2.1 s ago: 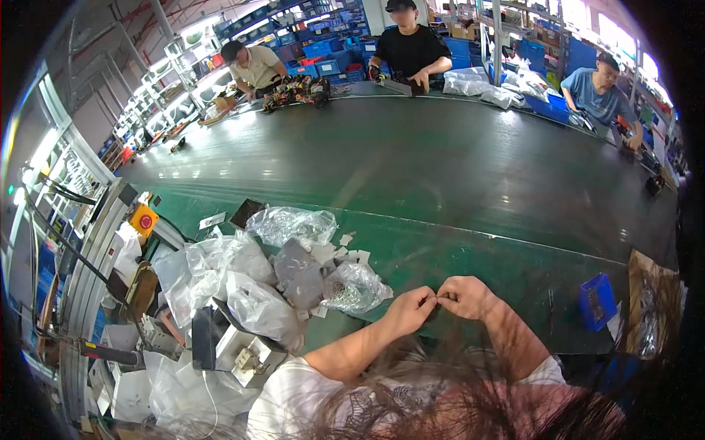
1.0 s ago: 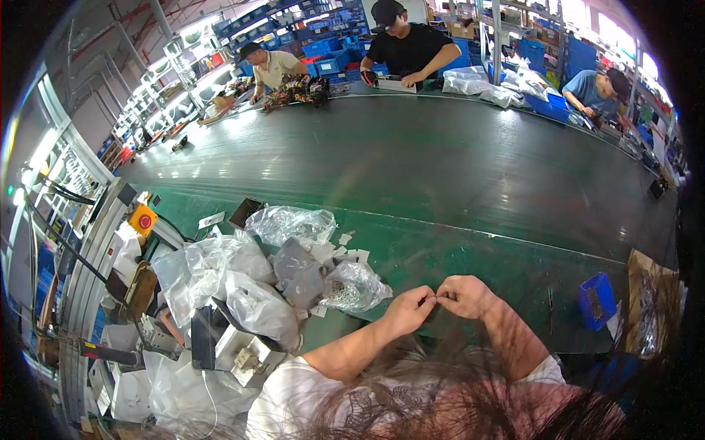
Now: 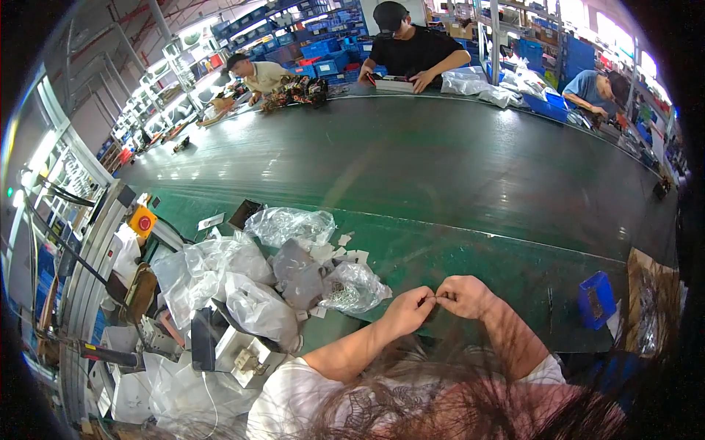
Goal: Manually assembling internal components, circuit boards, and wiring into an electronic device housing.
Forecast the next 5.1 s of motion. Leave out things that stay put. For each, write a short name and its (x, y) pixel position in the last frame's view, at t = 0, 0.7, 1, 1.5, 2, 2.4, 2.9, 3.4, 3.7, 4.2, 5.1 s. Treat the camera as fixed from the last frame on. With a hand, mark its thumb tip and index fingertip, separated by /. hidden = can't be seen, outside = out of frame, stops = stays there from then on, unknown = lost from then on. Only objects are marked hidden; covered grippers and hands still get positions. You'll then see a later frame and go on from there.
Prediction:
open inverter housing with circuit board: (392, 85) (392, 85) (392, 85) (392, 85) (392, 85) (392, 85) (392, 85) (401, 150) (411, 156) (480, 251) (463, 298)
small silver screws: hidden hidden hidden hidden hidden (438, 278) (438, 264) (436, 267) (436, 265) (442, 306) (458, 314)
left hand: (433, 301)/(431, 301) (432, 301)/(429, 302) (433, 301)/(431, 302) (426, 300)/(423, 302) (424, 301)/(421, 302) (396, 266)/(394, 261) (307, 157)/(320, 175) (377, 169)/(374, 155) (398, 178)/(385, 168) (434, 284)/(425, 270) (346, 314)/(366, 306)
right hand: (441, 302)/(440, 298) (440, 303)/(439, 298) (440, 302)/(439, 297) (433, 302)/(433, 298) (433, 306)/(432, 301) (440, 284)/(440, 280) (440, 268)/(442, 269) (439, 271)/(438, 271) (439, 269)/(439, 269) (446, 308)/(452, 307) (462, 310)/(464, 308)

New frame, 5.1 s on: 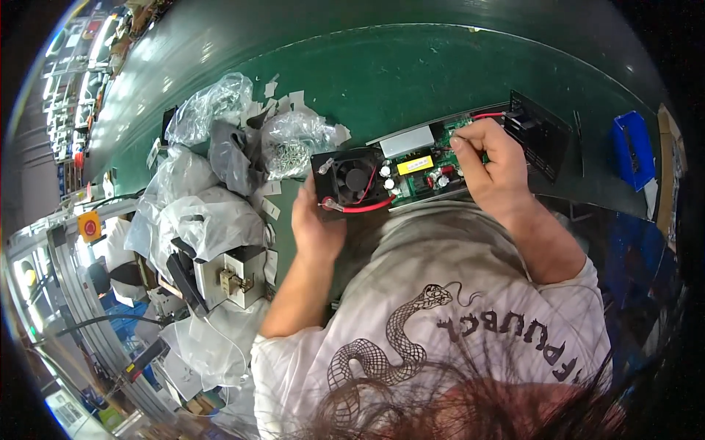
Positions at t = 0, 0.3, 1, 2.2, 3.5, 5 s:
open inverter housing with circuit board: (430, 161) (441, 156) (466, 148) (468, 161) (468, 152) (476, 146)
small silver screws: (449, 148) (446, 136) (426, 161) (539, 198) (525, 212) hidden
left hand: (299, 184)/(324, 160) (405, 216)/(373, 141) (402, 184)/(418, 119) (410, 196)/(440, 135) (422, 202)/(456, 149) (429, 202)/(385, 102)
right hand: (454, 142)/(457, 140) (450, 142)/(453, 138) (434, 168)/(442, 166) (520, 202)/(533, 171) (506, 208)/(515, 190) (540, 259)/(546, 250)

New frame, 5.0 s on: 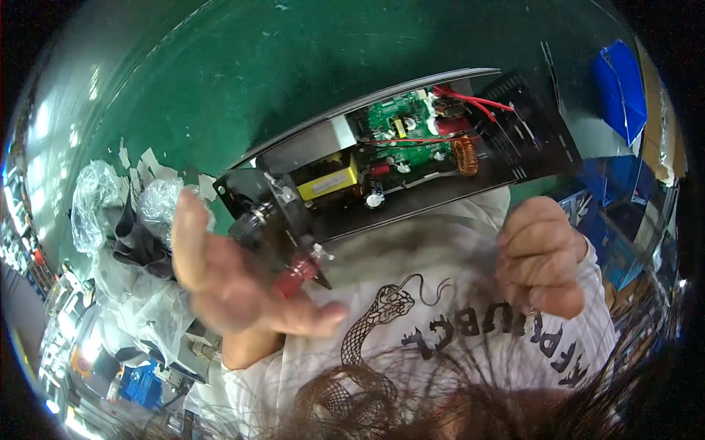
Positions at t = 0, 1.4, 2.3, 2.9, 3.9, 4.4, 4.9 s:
open inverter housing with circuit board: (386, 159) (386, 159) (392, 169) (380, 167) (389, 161) (387, 170) (398, 182)
left hand: (332, 290)/(175, 289) (408, 273)/(428, 257) (395, 210)/(394, 219) (388, 192)/(389, 202) (386, 183)/(384, 208) (382, 191)/(380, 214) (396, 211)/(411, 228)
right hand: (505, 290)/(512, 286) (448, 252)/(444, 242) (428, 174)/(432, 169) (425, 172)/(429, 165) (425, 173)/(430, 167) (429, 174)/(447, 173) (431, 177)/(464, 185)

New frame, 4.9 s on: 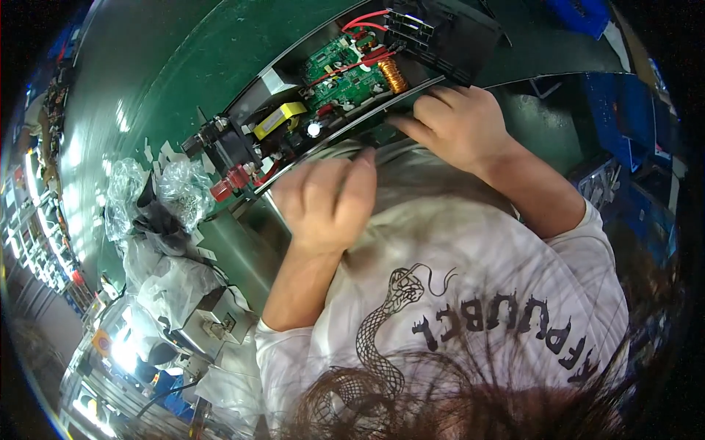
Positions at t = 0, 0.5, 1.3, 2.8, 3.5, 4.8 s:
left hand: (362, 152)/(366, 155) (342, 153)/(343, 128) (347, 172)/(351, 147) (342, 121)/(345, 117) (349, 143)/(344, 118) (366, 140)/(367, 113)
right hand: (399, 123)/(431, 123) (405, 120)/(394, 88) (401, 129)/(414, 99) (401, 129)/(402, 92) (415, 134)/(409, 97) (521, 8)/outside

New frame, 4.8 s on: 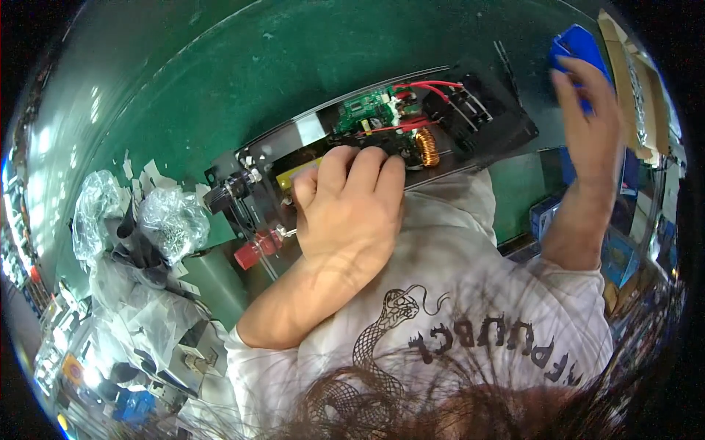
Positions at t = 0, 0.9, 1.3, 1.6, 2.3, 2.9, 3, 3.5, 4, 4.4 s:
open inverter housing with circuit board: (358, 148) (350, 156) (352, 153) (351, 154) (352, 155) (353, 152) (347, 152) stops
left hand: (382, 195)/(387, 168) (388, 199)/(400, 174) stops
right hand: (540, 81)/(548, 62) (537, 126)/(538, 104) (479, 199)/(476, 182) (486, 199)/(489, 192) (475, 191)/(477, 182) (468, 194)/(463, 183) (464, 192)/(460, 181) (460, 177)/(463, 169) (456, 148)/(471, 139) (453, 155)/(461, 149)

